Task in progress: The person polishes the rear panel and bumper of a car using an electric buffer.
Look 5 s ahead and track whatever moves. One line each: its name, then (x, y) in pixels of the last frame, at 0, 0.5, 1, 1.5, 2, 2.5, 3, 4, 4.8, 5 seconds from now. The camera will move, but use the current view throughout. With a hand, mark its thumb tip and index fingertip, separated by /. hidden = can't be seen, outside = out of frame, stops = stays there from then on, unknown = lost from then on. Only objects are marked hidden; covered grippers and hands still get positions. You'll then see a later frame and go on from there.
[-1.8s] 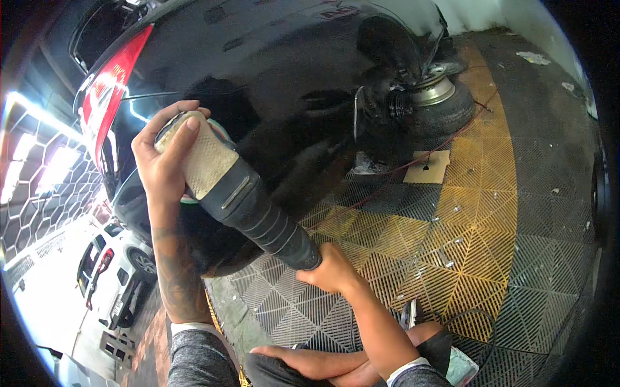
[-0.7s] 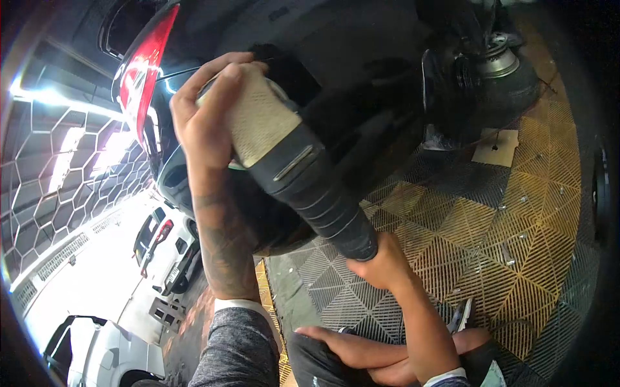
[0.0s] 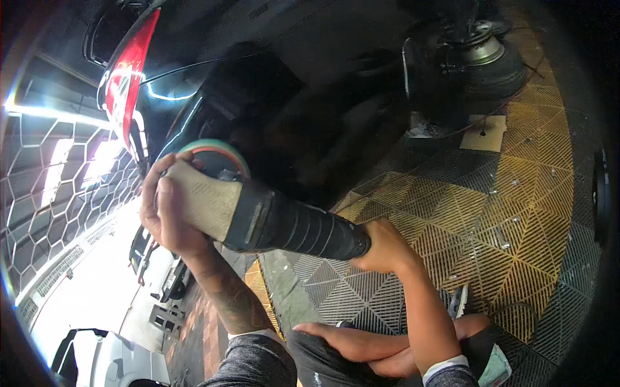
black electric buffer with green pad: (262, 219) (383, 122) (268, 180) (312, 147) (391, 61) (420, 20) (410, 34) (383, 47) (397, 90) (378, 123)
left hand: (163, 180)/(171, 152) (378, 29)/(369, 27) (197, 93)/(205, 82) (266, 42)/(251, 30) (364, 304)/(373, 296) (314, 309)/(315, 303) (321, 314)/(326, 309) (322, 313)/(325, 312) (324, 310)/(327, 300) (251, 315)/(252, 294)
right hand: (351, 259)/(359, 239) (394, 223)/(395, 210) (312, 266)/(339, 166) (303, 164)/(334, 68) (367, 58)/(398, 9) outside (381, 15)/outside (354, 33)/outside (371, 76)/(401, 31) (358, 124)/(390, 63)

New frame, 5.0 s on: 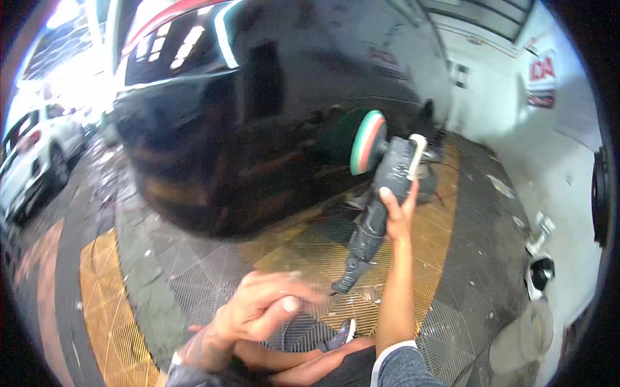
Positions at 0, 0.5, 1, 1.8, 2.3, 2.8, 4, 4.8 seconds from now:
black electric buffer with green pad: (384, 195) (373, 200) (323, 207) (382, 181) (355, 209) (332, 229) (349, 242) (324, 254)
left hand: (311, 313)/(317, 291) outside/(497, 305) (368, 130)/(372, 102) (424, 133)/(422, 121) (415, 156)/(407, 143) (374, 170)/(372, 160) (372, 201)/(375, 189) (345, 213)/(346, 195)
right hand: (382, 191)/(409, 170) (366, 203)/(397, 173) (281, 228)/(372, 152) (349, 251)/(349, 239) (315, 264)/(317, 257) (313, 276)/(318, 265) (333, 283)/(337, 273) (316, 285)/(317, 274)

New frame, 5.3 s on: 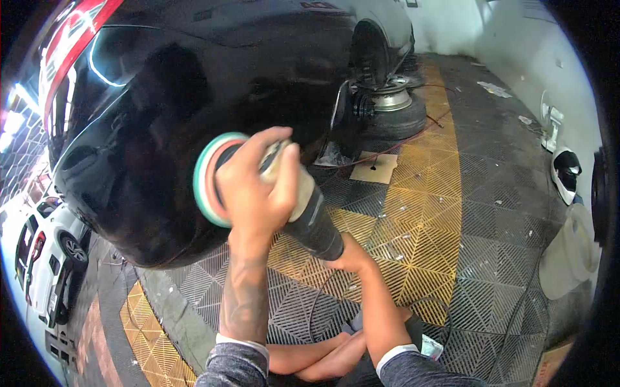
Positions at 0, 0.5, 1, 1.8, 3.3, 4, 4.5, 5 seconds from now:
black electric buffer with green pad: (305, 213) (337, 161) (239, 227) (324, 162) (310, 137) (75, 193) (300, 121) (276, 118)
left hand: (294, 149)/(284, 135) (357, 92)/(353, 86) (191, 159)/(191, 135) (344, 91)/(339, 84) (326, 50)/(319, 44) unknown
right hand: (323, 263)/(323, 250) (317, 235)/(319, 224) (264, 273)/(267, 260) (306, 238)/(307, 225) (310, 235)/(312, 215) (205, 324)/(205, 237) (316, 230)/(320, 194) (290, 235)/(294, 210)

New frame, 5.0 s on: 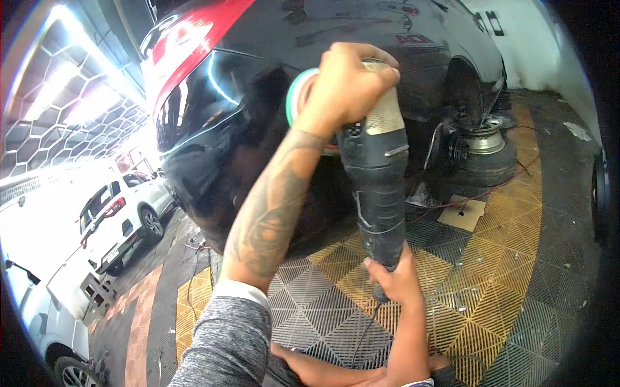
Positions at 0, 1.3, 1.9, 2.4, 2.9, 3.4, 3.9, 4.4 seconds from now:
black electric buffer with green pad: (374, 160) (373, 206) (215, 256) (311, 249) (372, 227) (290, 264) (254, 281) (386, 227)
left hand: (393, 76)/(387, 68) (372, 121)/(366, 110) (137, 220)/(140, 188) (252, 197)/(255, 171) (381, 158)/(379, 138) (215, 222)/(215, 198) (177, 263)/(174, 239) (396, 155)/(394, 142)
right hand: (367, 263)/(376, 242) (375, 265)/(384, 260) (300, 297)/(307, 277) (349, 291)/(356, 276) (360, 283)/(366, 271) (321, 296)/(330, 292) (316, 305)/(320, 289) (373, 284)/(380, 273)

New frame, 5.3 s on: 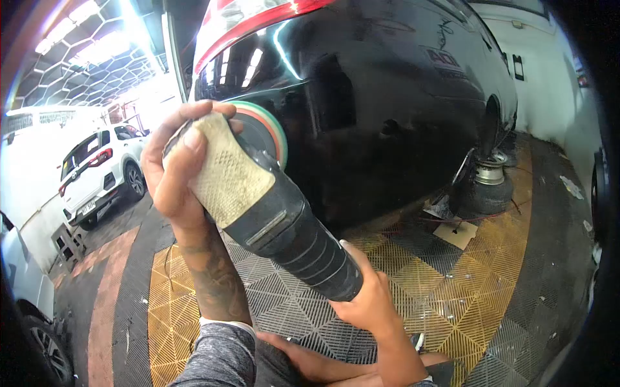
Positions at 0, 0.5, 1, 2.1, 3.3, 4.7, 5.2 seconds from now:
black electric buffer with green pad: (271, 223) (420, 201) (249, 208) (320, 74) (359, 97) (379, 188) (457, 183)
left hand: (191, 140)/(208, 100) (459, 116)/(453, 108) (185, 92)/(215, 64) outside outside (404, 80)/(393, 64) (502, 139)/(492, 130)
right hand: (328, 292)/(344, 246) (386, 279)/(396, 265) (304, 317)/(329, 249) (378, 294)/(400, 205) (395, 293)/(414, 209) (373, 280)/(383, 261) (411, 254)/(412, 252)

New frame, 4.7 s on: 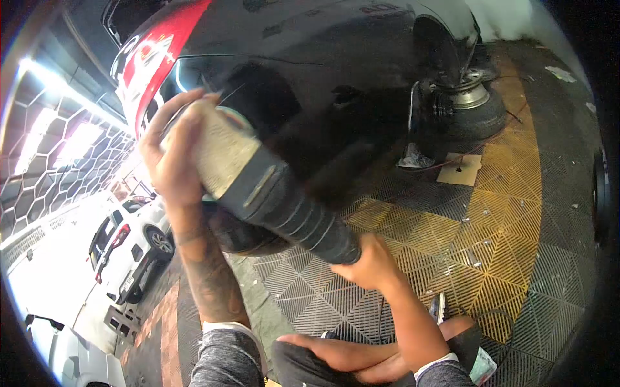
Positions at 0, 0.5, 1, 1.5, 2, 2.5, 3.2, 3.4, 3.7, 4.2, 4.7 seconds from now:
black electric buffer with green pad: (263, 191) (388, 133) (303, 181) (295, 222) (394, 171) (305, 239) (405, 211) (366, 238) (295, 270) (399, 207) (343, 187)
left hand: (191, 111)/(200, 91) (408, 57)/(397, 53) (273, 85)/(270, 76) (232, 171)/(226, 143) (402, 99)/(395, 92) (245, 201)/(239, 180) (371, 163)/(362, 149) (301, 228)/(291, 209) (221, 278)/(212, 256) (388, 144)/(380, 131) (329, 112)/(324, 99)
right hand: (334, 266)/(343, 244) (381, 224)/(385, 220) (337, 259)/(351, 248) (352, 268)/(359, 244) (383, 244)/(385, 236) (353, 274)/(360, 246) (431, 252)/(434, 230) (418, 262)/(417, 245) (381, 273)/(379, 255) (409, 258)/(407, 239) (359, 258)/(363, 243)

